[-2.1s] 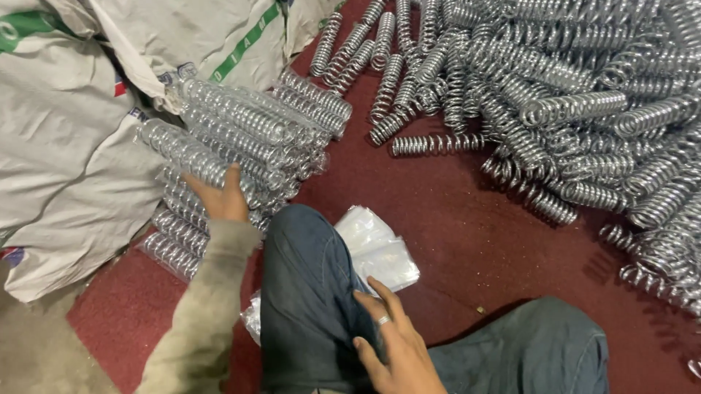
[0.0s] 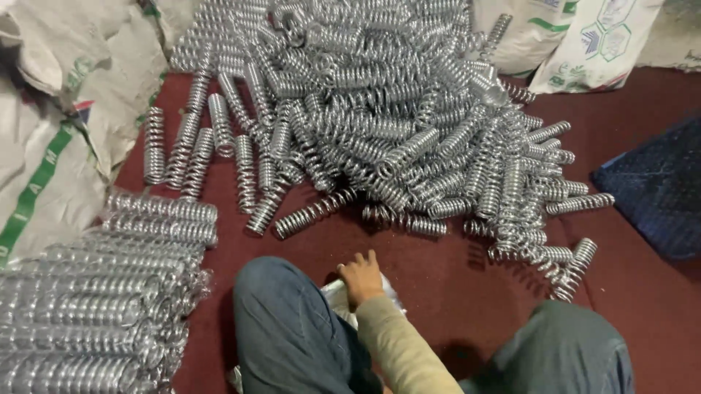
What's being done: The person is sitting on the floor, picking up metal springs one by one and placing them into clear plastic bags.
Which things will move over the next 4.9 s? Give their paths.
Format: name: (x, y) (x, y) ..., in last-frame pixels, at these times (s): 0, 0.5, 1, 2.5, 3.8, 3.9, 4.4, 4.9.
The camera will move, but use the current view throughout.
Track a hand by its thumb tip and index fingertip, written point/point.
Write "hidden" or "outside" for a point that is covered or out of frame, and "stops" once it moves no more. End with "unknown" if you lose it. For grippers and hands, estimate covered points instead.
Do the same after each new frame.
chrome coil spring: hidden hidden (510, 239) (428, 283) (491, 311) (491, 311) (491, 311) (453, 284)
clear plastic bag: hidden hidden hidden (338, 290) (512, 376) (503, 381) (457, 366) (426, 289)
right hand: (349, 277)/(343, 277) (347, 287)/(343, 285) (463, 261)/(475, 232) (413, 259)/(404, 268) (496, 330)/(482, 336) (482, 336)/(477, 339) (456, 333)/(454, 336) (434, 269)/(430, 273)

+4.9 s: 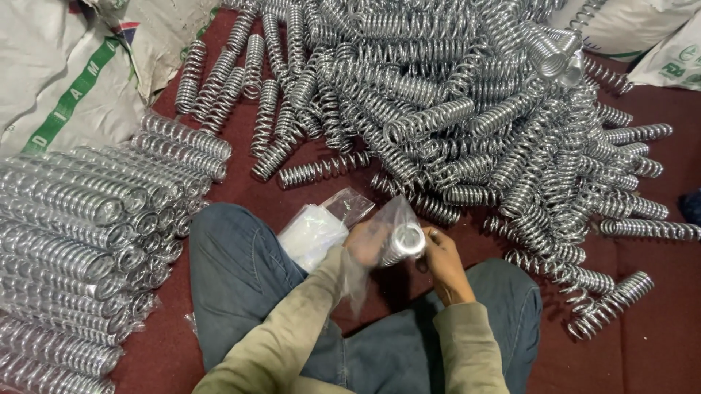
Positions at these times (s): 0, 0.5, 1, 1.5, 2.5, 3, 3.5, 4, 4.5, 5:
chrome coil spring: (402, 244) (404, 252) (383, 237) (323, 246) (135, 127) (150, 142) stops
chrome coil spring: (278, 154) (278, 154) (278, 154) (278, 154) (278, 154) (256, 133) (360, 220) (377, 227) (398, 236) (398, 236)
clear plastic bag: (381, 246) (410, 252) (382, 232) (330, 247) (131, 125) (150, 142) stops
clear plastic bag: (344, 209) (344, 209) (344, 209) (344, 209) (344, 209) (344, 209) (344, 209) (296, 190) (236, 243) (267, 290)
left hand: (389, 224)/(388, 233) (383, 264)/(388, 241) (400, 288)/(377, 249) (409, 262)/(416, 259) (231, 159)/(210, 137) (285, 174)/(276, 153) (354, 234)/(359, 217) (322, 192)/(322, 191) (372, 259)/(365, 227) (419, 288)/(421, 274)
right hand: (412, 237)/(409, 241) (399, 271)/(403, 251) (391, 292)/(401, 251) (395, 265)/(403, 254) (387, 309)/(388, 295) (372, 299)/(369, 288) (370, 208)/(391, 191) (359, 230)/(376, 214) (398, 227)/(397, 225) (436, 271)/(432, 273)

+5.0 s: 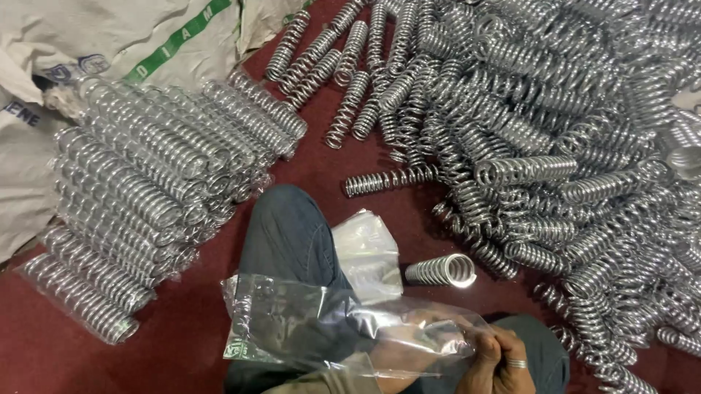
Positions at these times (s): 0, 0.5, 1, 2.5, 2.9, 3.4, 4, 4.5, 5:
chrome coil spring: (440, 271) (440, 271) (440, 271) (450, 288) (448, 305) (445, 300) (277, 84) (274, 103) (274, 103)
chrome coil spring: (391, 180) (391, 180) (391, 180) (391, 180) (391, 180) (391, 180) (391, 180) (414, 168) (450, 285)
clear plastic bag: (345, 326) (359, 316) (474, 307) (450, 288) (448, 305) (445, 300) (277, 84) (274, 103) (274, 103)
left hand: (460, 341)/(464, 326) (381, 305)/(420, 318) (439, 243)/(438, 250) (474, 308)/(481, 300) (466, 330)/(474, 300) (452, 326)/(460, 294) (321, 136)/(313, 85) (390, 196)/(383, 164) (420, 284)/(419, 279)
right hand: (488, 333)/(477, 330) (452, 322)/(447, 332) (466, 258)/(464, 255) (462, 303)/(467, 304) (461, 322)/(452, 286) (456, 314)/(452, 270) (438, 323)/(444, 301) (422, 320)/(418, 302) (458, 245)/(463, 234)

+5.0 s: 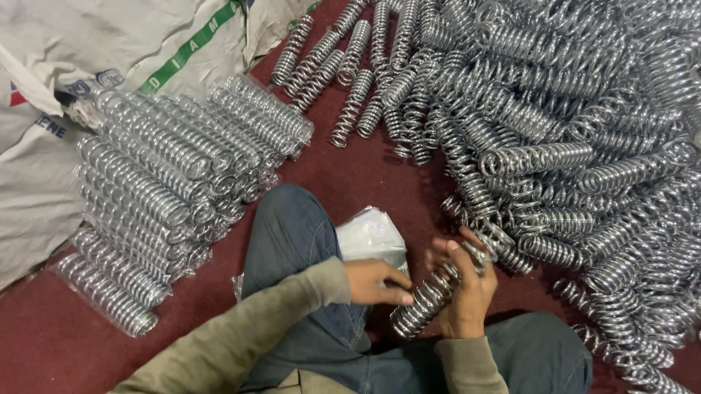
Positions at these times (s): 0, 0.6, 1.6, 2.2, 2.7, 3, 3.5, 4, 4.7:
chrome coil spring: (438, 290) (436, 262) (437, 297) (437, 297) (435, 299) (436, 299) (431, 300) (466, 371) (272, 112)
clear plastic bag: hidden (379, 247) outside (420, 378) (422, 330) (461, 309) (437, 305) (473, 379) (273, 115)
left hand: (412, 289)/(414, 283) (383, 224)/(375, 217) (387, 319)/(411, 328) (428, 297)/(424, 313) (415, 278)/(407, 281) (410, 292)/(420, 279) (435, 337)/(415, 289) (469, 370)/(478, 368) (286, 144)/(307, 122)
right hand: (446, 249)/(455, 237) (412, 252)/(432, 241) (466, 335)/(460, 330) (450, 330)/(451, 330) (434, 293)/(438, 290) (442, 308)/(446, 294) (413, 359)/(446, 309) (466, 380)/(473, 371) (490, 347)/(502, 334)

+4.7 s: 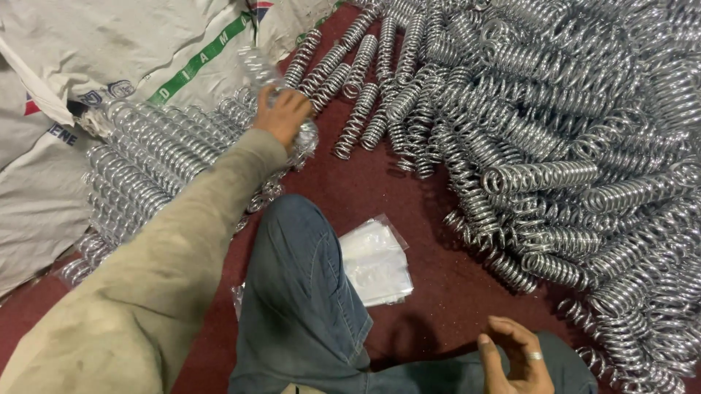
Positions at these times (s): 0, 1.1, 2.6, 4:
chrome coil spring: (278, 101) (240, 133) stops
chrome coil spring: (541, 176) (435, 277) (442, 298) (425, 318)
clear plastic bag: (278, 101) (240, 133) stops
clear plastic bag: hidden (382, 192) (441, 353) (425, 318)
left hand: (290, 137)/(311, 117) (379, 174)/(374, 178) (438, 274)/(434, 283) (432, 326)/(431, 284)
right hand: (479, 333)/(491, 321) (456, 250)/(453, 279) (465, 293)/(460, 292) (438, 320)/(436, 304)

